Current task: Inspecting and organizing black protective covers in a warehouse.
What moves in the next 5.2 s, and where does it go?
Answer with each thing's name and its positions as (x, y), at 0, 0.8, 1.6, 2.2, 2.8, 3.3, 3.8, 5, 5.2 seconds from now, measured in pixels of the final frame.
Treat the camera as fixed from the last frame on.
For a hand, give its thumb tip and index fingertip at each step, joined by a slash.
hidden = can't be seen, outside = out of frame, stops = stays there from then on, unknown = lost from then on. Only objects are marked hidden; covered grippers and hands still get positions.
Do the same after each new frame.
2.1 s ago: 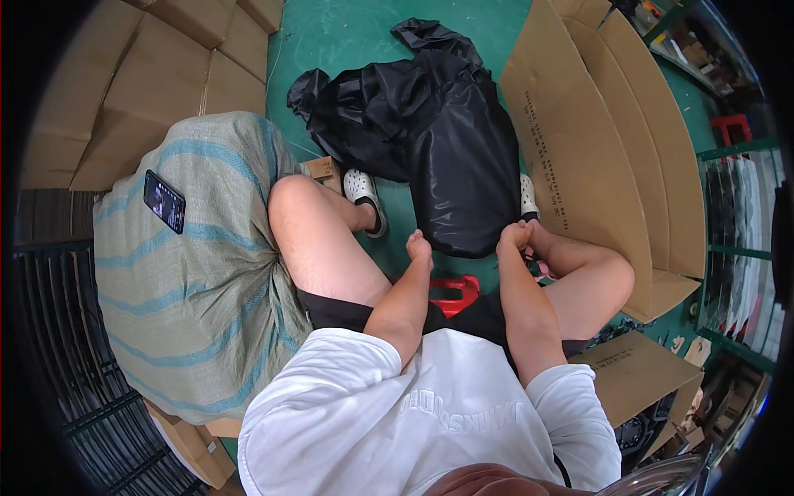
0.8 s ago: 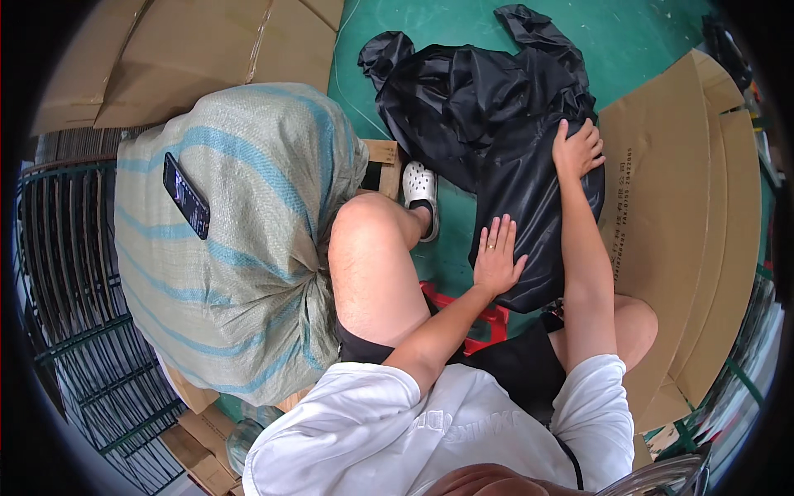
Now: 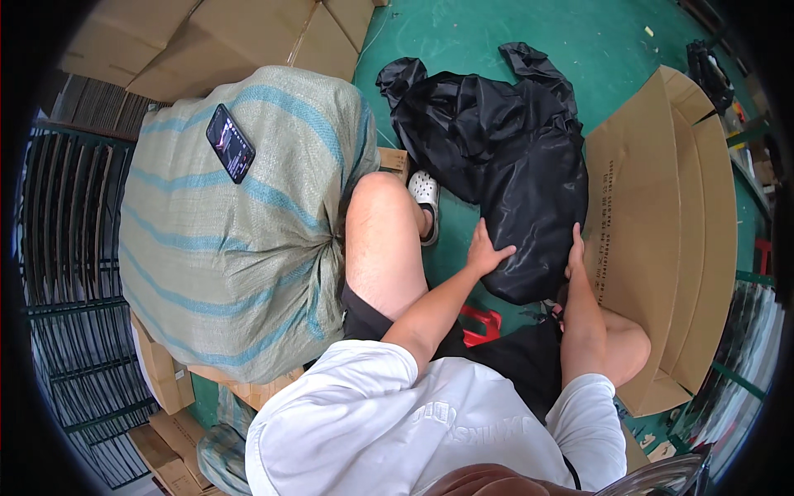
stack of black covers: (533, 217) (522, 214) (515, 199) (513, 196) (522, 214) (524, 216) (533, 208) (745, 381) (719, 365)
left hand: (513, 246)/(481, 219) (493, 207)/(493, 213) (485, 202)/(478, 204) (483, 200)/(478, 204) (477, 166)/(482, 180) (485, 145)/(494, 169) (495, 153)/(506, 157) (729, 395)/(753, 364) (712, 371)/(722, 354)
right hand: (577, 221)/(571, 229) (566, 224)/(567, 234) (554, 214)/(558, 225) (554, 212)/(555, 222) (568, 215)/(562, 221) (591, 198)/(576, 202) (593, 194)/(587, 193) unknown

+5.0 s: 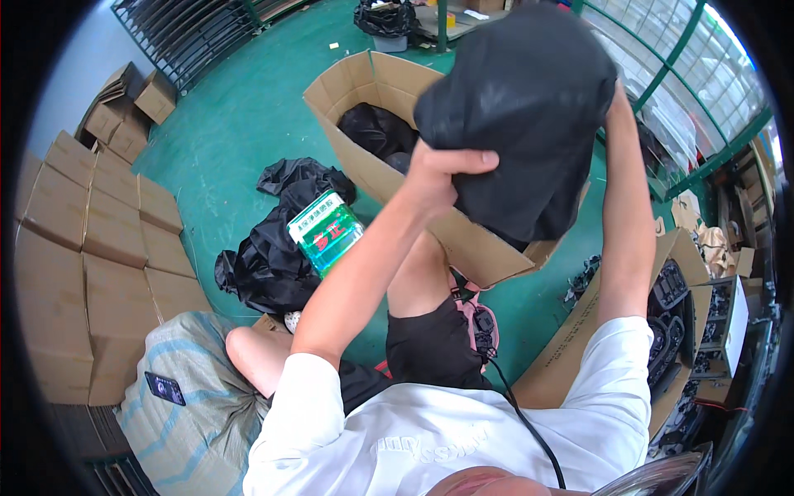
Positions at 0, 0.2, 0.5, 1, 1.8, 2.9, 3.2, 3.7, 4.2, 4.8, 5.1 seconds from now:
stack of black covers: (521, 124) (529, 147) (547, 148) (463, 204) (455, 187) (390, 196) stops
green metal glue can: (328, 233) (328, 233) (328, 233) (328, 233) (328, 233) (330, 243) (322, 247) (353, 235) (350, 243) stops
left hand: (494, 163)/(497, 112) (502, 172)/(510, 148) (536, 174)/(536, 162) (397, 172)/(385, 139) (324, 286)/(322, 279) (351, 307)/(345, 292) (328, 282)/(320, 269) (335, 272)/(329, 260) (344, 271)/(343, 259) (360, 313)/(365, 307) (352, 318)/(353, 310)
right hand: (584, 54)/(568, 49) (575, 104)/(566, 100) (572, 105)/(567, 103) (464, 161)/(470, 154) (420, 173)/(427, 173) (401, 99)/(410, 100) (312, 193)/(317, 186) (359, 218)/(380, 198) (361, 228)/(367, 209) (298, 299)/(294, 291) (301, 295)/(298, 283)

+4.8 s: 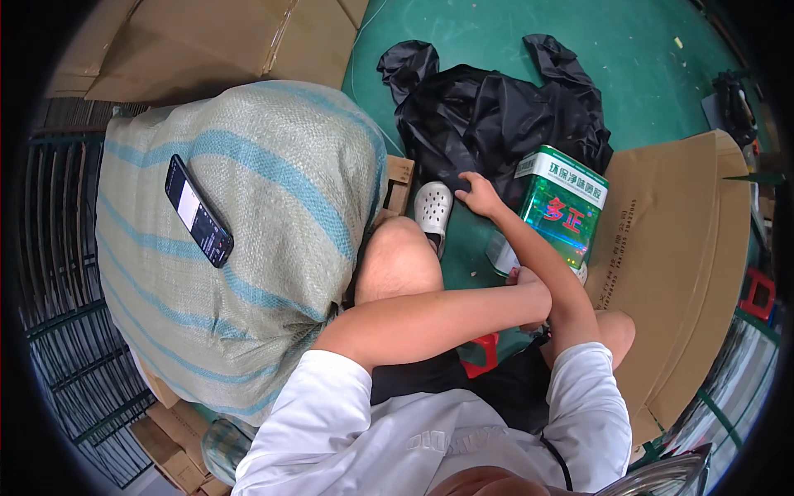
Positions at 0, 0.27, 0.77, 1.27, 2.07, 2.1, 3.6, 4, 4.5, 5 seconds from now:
black protective cover: (469, 143) (469, 135) (469, 139) (470, 140) (471, 138) (473, 138) (591, 207) (586, 199) (585, 188) (602, 191)
left hand: (515, 319)/(518, 309) (502, 306)/(504, 290) (503, 293)/(500, 275) (497, 302)/(498, 284) (499, 300)/(504, 283) (501, 300)/(506, 284) (575, 194)/(578, 169) (569, 153)/(580, 155) (587, 201)/(592, 178) (583, 207)/(593, 192)
right hand: (458, 193)/(461, 177) (455, 180)/(463, 164) (455, 187)/(458, 185) (454, 189)/(456, 189) (451, 180)/(449, 180) (452, 178)/(450, 179) (682, 215)/(678, 216) (654, 200)/(652, 198) (641, 197)/(638, 155) (655, 239)/(639, 153)

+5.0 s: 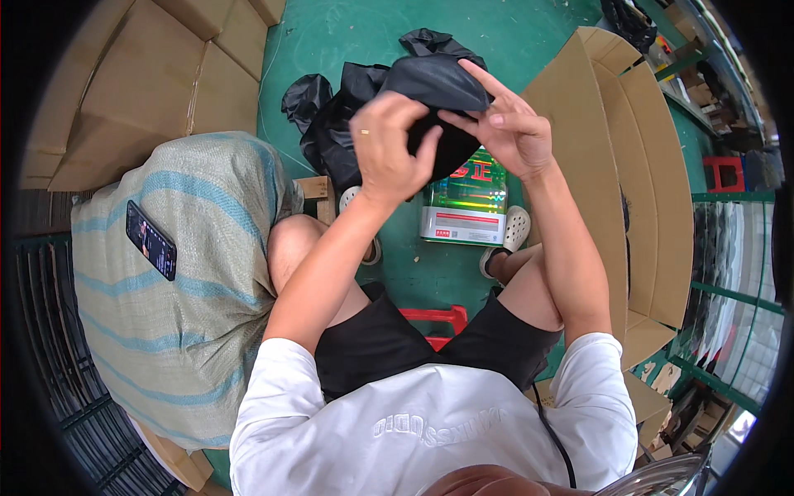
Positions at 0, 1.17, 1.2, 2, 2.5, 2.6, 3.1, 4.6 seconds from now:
black protective cover: (437, 109) (418, 159) (419, 156) (418, 143) (397, 136) (402, 142) (427, 171) (413, 179)
left hand: (431, 131)/(418, 110) (377, 103)/(403, 108) (377, 101)/(404, 107) (370, 106)/(352, 120) (366, 99)/(349, 101) (371, 99)/(364, 101) (418, 117)/(380, 101) (436, 181)/(419, 147)
right hand: (498, 117)/(462, 67) (481, 108)/(483, 112) (483, 108)/(483, 119) (480, 141)/(486, 129) (443, 170)/(453, 165) (445, 167)/(459, 162) (453, 157)/(476, 151) (428, 158)/(457, 164)

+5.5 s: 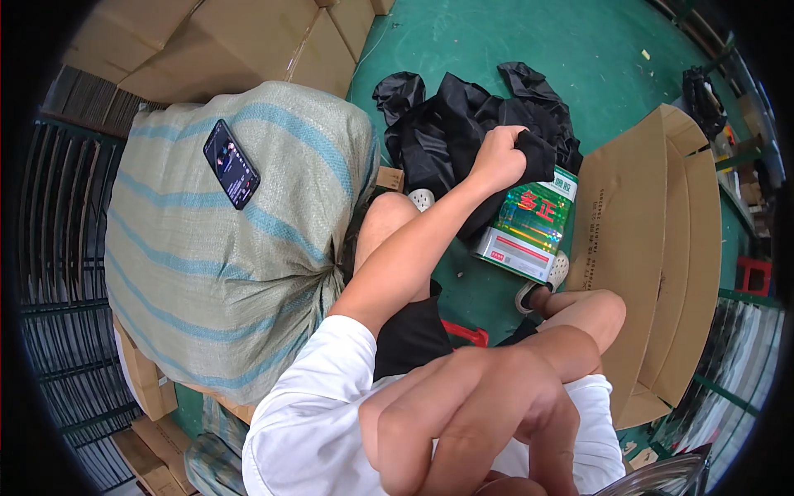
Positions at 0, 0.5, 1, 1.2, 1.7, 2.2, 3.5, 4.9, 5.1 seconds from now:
green metal glue can: (528, 223) (528, 223) (528, 223) (528, 223) (528, 223) (528, 223) (525, 214) (533, 295) (533, 295)
black protective cover: (511, 174) (503, 178) (505, 176) (510, 178) (502, 207) (484, 222) (458, 162) (481, 277) (469, 309)
left hand: (526, 149)/(529, 154) (521, 151)/(523, 155) (519, 152)/(521, 155) (518, 158)/(526, 158) (510, 186)/(517, 177) (500, 177)/(495, 171) (427, 129)/(431, 103) (476, 244)/(480, 247) (486, 275)/(483, 282)
right hand: outside outside outside (593, 426)/(577, 415) (541, 182)/(519, 180) (517, 220)/(504, 209) (521, 208)/(542, 173) (505, 279)/(485, 244) (489, 316)/(466, 281)

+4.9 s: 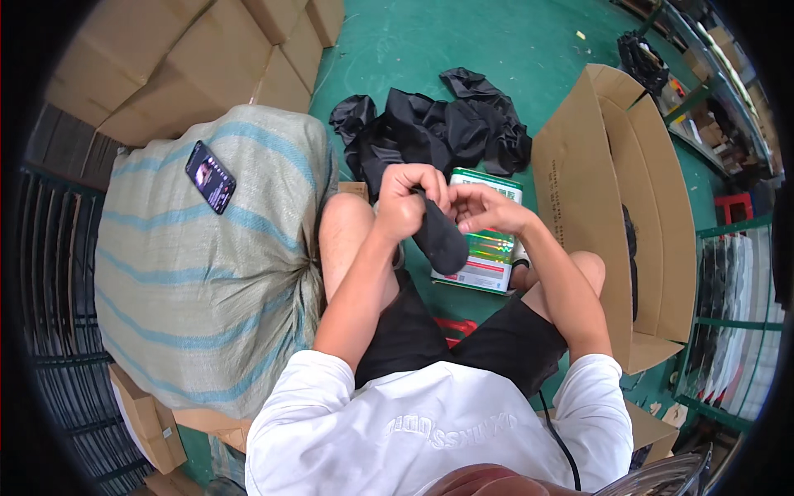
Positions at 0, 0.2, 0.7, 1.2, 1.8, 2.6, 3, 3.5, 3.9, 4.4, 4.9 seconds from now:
black protective cover: (439, 236) (433, 264) (450, 247) (463, 256) (494, 350) (477, 238) (470, 243) (473, 244) (460, 237) (473, 237) (477, 240)
left hand: (426, 204)/(429, 203) (438, 223)/(436, 228) (423, 204)/(435, 194) (422, 203)/(428, 211) (447, 345)/(420, 328) (462, 167)/(456, 173) (456, 175)/(449, 181) (448, 173)/(447, 183) (420, 209)/(420, 215) (432, 215)/(433, 220) (429, 221)/(425, 228)
right hand: (463, 234)/(438, 209) (456, 272)/(428, 246) (495, 240)/(472, 223) (516, 229)/(498, 214) (549, 353)/(555, 340) (518, 183)/(522, 185) (510, 189)/(518, 197) (523, 194)/(521, 205) (515, 230)/(519, 239) (528, 244)/(527, 250) (519, 270)/(520, 275)

